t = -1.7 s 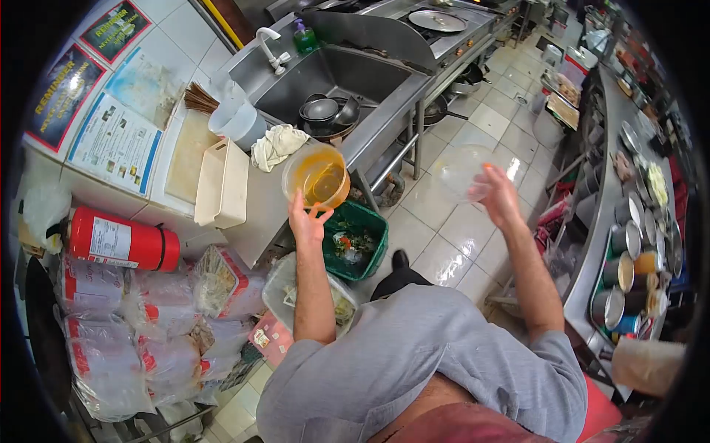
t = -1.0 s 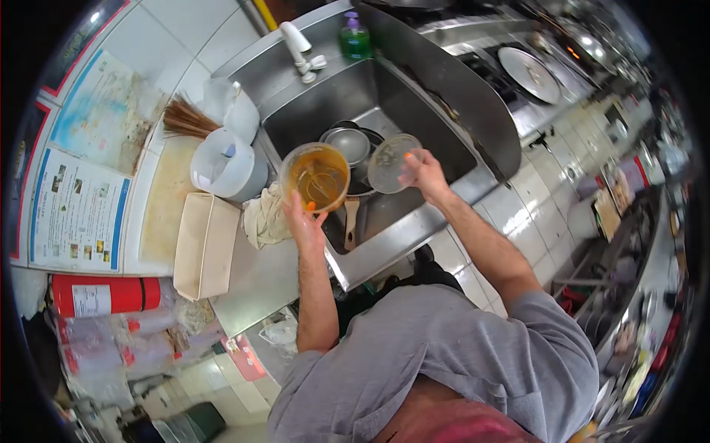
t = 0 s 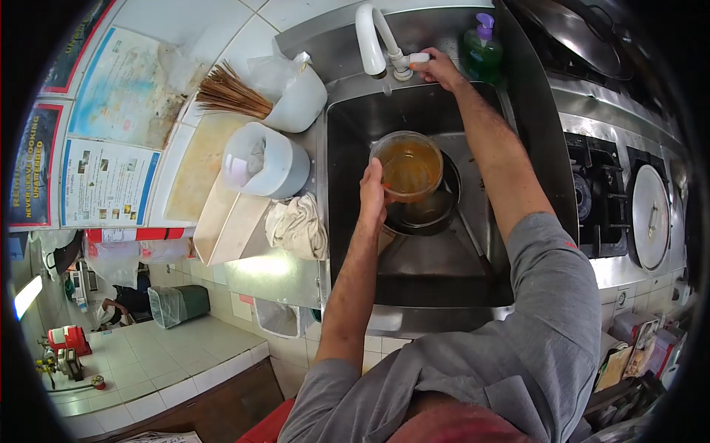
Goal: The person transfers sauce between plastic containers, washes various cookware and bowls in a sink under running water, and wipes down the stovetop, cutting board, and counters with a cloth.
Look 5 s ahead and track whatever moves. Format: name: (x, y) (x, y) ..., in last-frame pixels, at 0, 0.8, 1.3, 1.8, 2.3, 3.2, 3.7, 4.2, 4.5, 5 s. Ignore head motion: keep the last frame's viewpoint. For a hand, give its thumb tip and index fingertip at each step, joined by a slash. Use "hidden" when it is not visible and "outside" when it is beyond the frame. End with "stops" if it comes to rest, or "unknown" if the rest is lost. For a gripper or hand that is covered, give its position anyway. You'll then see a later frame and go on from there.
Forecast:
plastic container with orange sauce residue: (406, 166) (422, 157) (436, 148) (456, 154) (464, 151) (470, 148) stops
small steel bowl: (413, 177) (413, 177) (413, 177) (410, 173) (382, 161) (378, 204) (338, 253) (382, 187) (415, 181) (423, 181)
blue-green scouring sponge: (255, 158) (255, 158) (255, 158) (255, 158) (255, 158) (255, 158) (256, 159) (376, 205) (409, 153) (413, 160)
left hand: (375, 160)/(382, 160) (406, 140)/(406, 140) (407, 137)/(410, 135) (396, 182)/(382, 172) (389, 155)/(390, 144) (376, 196)/(375, 185) (335, 255)/(325, 237) (354, 187)/(360, 177) (391, 176)/(397, 170) (394, 175)/(396, 167)
right hand: (410, 57)/(415, 56) (432, 173)/(430, 161) (451, 157)/(452, 151) (468, 169)/(472, 161) (473, 167)/(480, 158) (244, 166)/(241, 156) (251, 163)/(250, 148) (367, 198)/(369, 189) (406, 169)/(396, 159) (412, 160)/(412, 151)

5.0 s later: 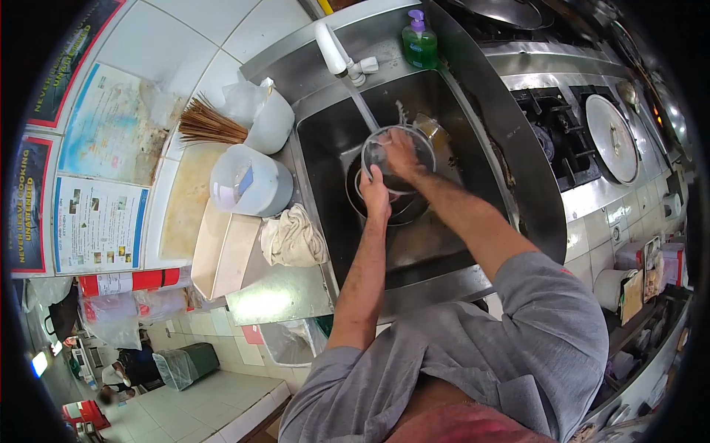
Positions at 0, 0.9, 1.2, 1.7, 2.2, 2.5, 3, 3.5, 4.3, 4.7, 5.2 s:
small steel bowl: (398, 159) (384, 191) (373, 176) (403, 191) (420, 235) (421, 237) (437, 234) stops
small steel bowl: (405, 145) (405, 145) (405, 145) (405, 145) (405, 145) (403, 152) (415, 151) (396, 165) (383, 145) (399, 171) (398, 143)
blue-green scouring sponge: (384, 150) (398, 156) (405, 159) (389, 151) (442, 179) (433, 186) (403, 118) (380, 152) (418, 161) (379, 144) (410, 177)
left hand: (372, 164)/(371, 158) (388, 182)/(394, 172) (366, 178)/(359, 177) (396, 186)/(393, 184) (400, 222)/(398, 215) (420, 247)/(415, 241) (392, 135)/(387, 127) (370, 165)/(375, 165) (367, 159)/(351, 158) (385, 145)/(372, 159) (392, 171)/(388, 166)
right hand: (383, 149)/(381, 142) (400, 160)/(385, 169) (402, 156)/(394, 146) (376, 134)/(371, 149) (430, 158)/(437, 158) (422, 158)/(428, 154) (404, 122)/(399, 113) (383, 157)/(377, 152) (410, 156)/(423, 143) (389, 148)/(383, 141) (392, 182)/(411, 169)

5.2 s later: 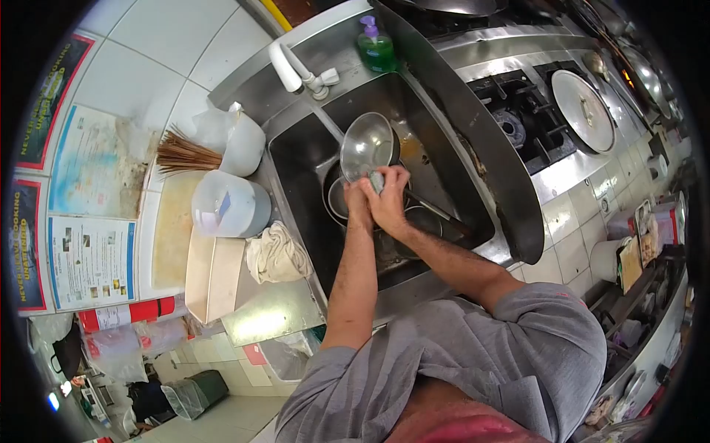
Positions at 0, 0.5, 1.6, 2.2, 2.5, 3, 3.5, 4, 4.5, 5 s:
clear round plastic lid: (355, 190) (355, 190) (355, 190) (355, 190) (360, 156) (365, 137) stops
small steel bowl: (367, 148) (356, 184) (426, 229) (417, 235) stops
small steel bowl: (341, 197) (341, 197) (341, 197) (341, 197) (341, 197) (343, 193) (325, 227) (310, 227) (351, 175) (349, 162)
blue-green scouring sponge: (377, 181) hidden (439, 175) (435, 204) (439, 202) (396, 190) (214, 208) (196, 209) (356, 172) (333, 168)
left hand: (364, 177)/(360, 173) (359, 190)/(363, 182) (403, 220)/(400, 213) (356, 173)/(359, 174) (353, 139)/(351, 140) (335, 192)/(330, 188) (325, 228)/(320, 218) (296, 237)/(295, 230) (324, 180)/(330, 173) (321, 171)/(327, 166)
right hand: (361, 187)/(378, 172) (333, 128)/(337, 148) (432, 150)/(432, 154) (430, 194)/(431, 188) (432, 190)/(432, 186) (393, 180)/(389, 175) (220, 213)/(213, 206) (196, 217)/(196, 210) (354, 175)/(354, 170) (335, 176)/(328, 168)

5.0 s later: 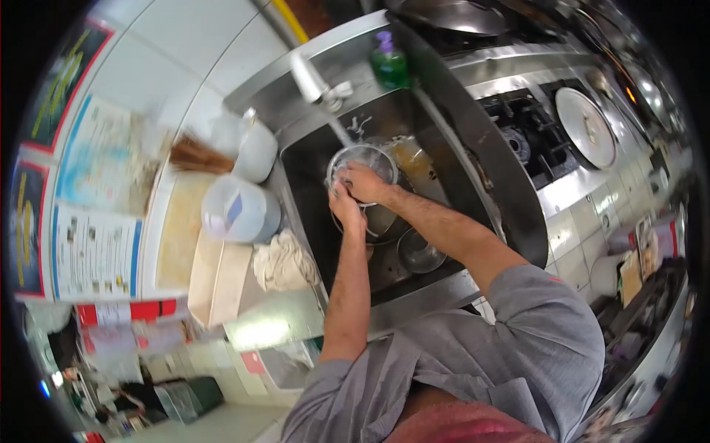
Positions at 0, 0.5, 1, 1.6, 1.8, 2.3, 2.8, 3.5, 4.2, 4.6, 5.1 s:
small steel bowl: (362, 174) (342, 182) (377, 189) (374, 195) (379, 209) (420, 250) stops
small steel bowl: (378, 219) (378, 219) (378, 219) (378, 219) (378, 219) (378, 219) (369, 171) (367, 159) (373, 157) (383, 158) (384, 193)
blue-green scouring sponge: (345, 179) (370, 180) (352, 172) (403, 198) (418, 207) (454, 206) (449, 208) (352, 163) (394, 170) (403, 135) (430, 168)
left hand: (334, 182)/(339, 177) (315, 188)/(318, 181) (358, 177)/(346, 182) (361, 189)/(369, 178) (355, 199)/(351, 202) (366, 216)/(355, 212) (357, 165)/(353, 160) (340, 162)/(343, 157) (362, 173)/(356, 174) (354, 157)/(353, 162) (389, 192)/(391, 187)
right hand: (347, 187)/(340, 179) (367, 199)/(361, 186) (368, 172)/(351, 166) (379, 162)/(367, 174) (411, 180)/(406, 192) (455, 179)/(448, 187) (451, 185)/(444, 188) (343, 168)/(340, 165) (384, 157)/(388, 146) (394, 146)/(390, 134) (396, 167)/(384, 173)

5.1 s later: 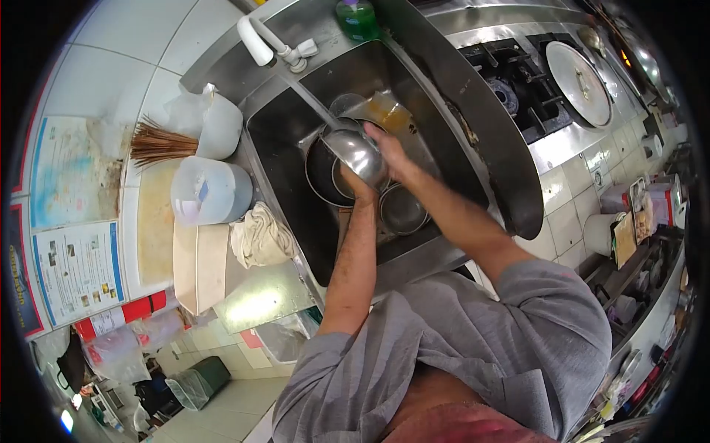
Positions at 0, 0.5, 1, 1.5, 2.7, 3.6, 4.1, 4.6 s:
small steel bowl: (357, 153) (401, 209) (401, 209) (401, 209) (401, 209) (401, 209) hidden hidden
wider steel bowl: (346, 181) (362, 172) (323, 144) (319, 148) (322, 126) (342, 168) (389, 203) (389, 203)
blue-green scouring sponge: (405, 123) (434, 152) (414, 165) (340, 140) (366, 128) (382, 141) (429, 181) (402, 178)
steel ladle with wooden handle: (410, 171) (410, 171) (410, 171) hidden hidden hidden (388, 161) (346, 193)
left hand: (363, 152)/(366, 146) (362, 185)/(356, 171) (321, 151)/(320, 145) (293, 154)/(288, 145) (321, 147)/(311, 141) (327, 181)/(316, 183) (373, 191)/(357, 188) (355, 202)/(356, 206)
right hand: (368, 124)/(355, 132) (434, 123)/(425, 130) (413, 139)/(404, 146) (337, 155)/(330, 150) (339, 134)/(362, 120) (366, 146)/(380, 141) (412, 189)/(411, 176) (395, 165)/(394, 160)

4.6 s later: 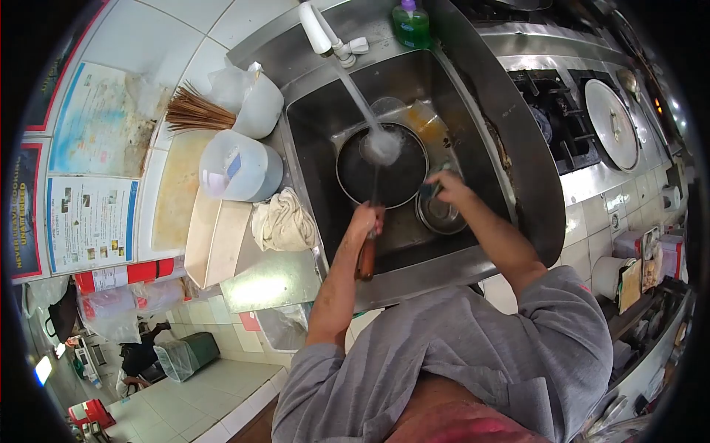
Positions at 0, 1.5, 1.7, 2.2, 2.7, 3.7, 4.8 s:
blue-green scouring sponge: (430, 188) (355, 153) (377, 185) (353, 154) (389, 167) (234, 163) (234, 163)
steel ladle with wooden handle: (375, 194) (338, 212) (335, 215) (344, 225) (351, 209) (357, 194) (358, 138)
left hand: (383, 204)/(383, 208) (353, 258)/(350, 251) (351, 259)/(349, 253) (341, 276)/(336, 267) (360, 249)/(355, 244) (360, 214)/(366, 211) (349, 143)/(340, 135)
right hand: (426, 174)/(426, 170) (347, 150)/(347, 144) (369, 176)/(366, 173) (364, 155)/(347, 156) (361, 156)/(369, 169) (344, 99)/(340, 101) (324, 88)/(323, 102)

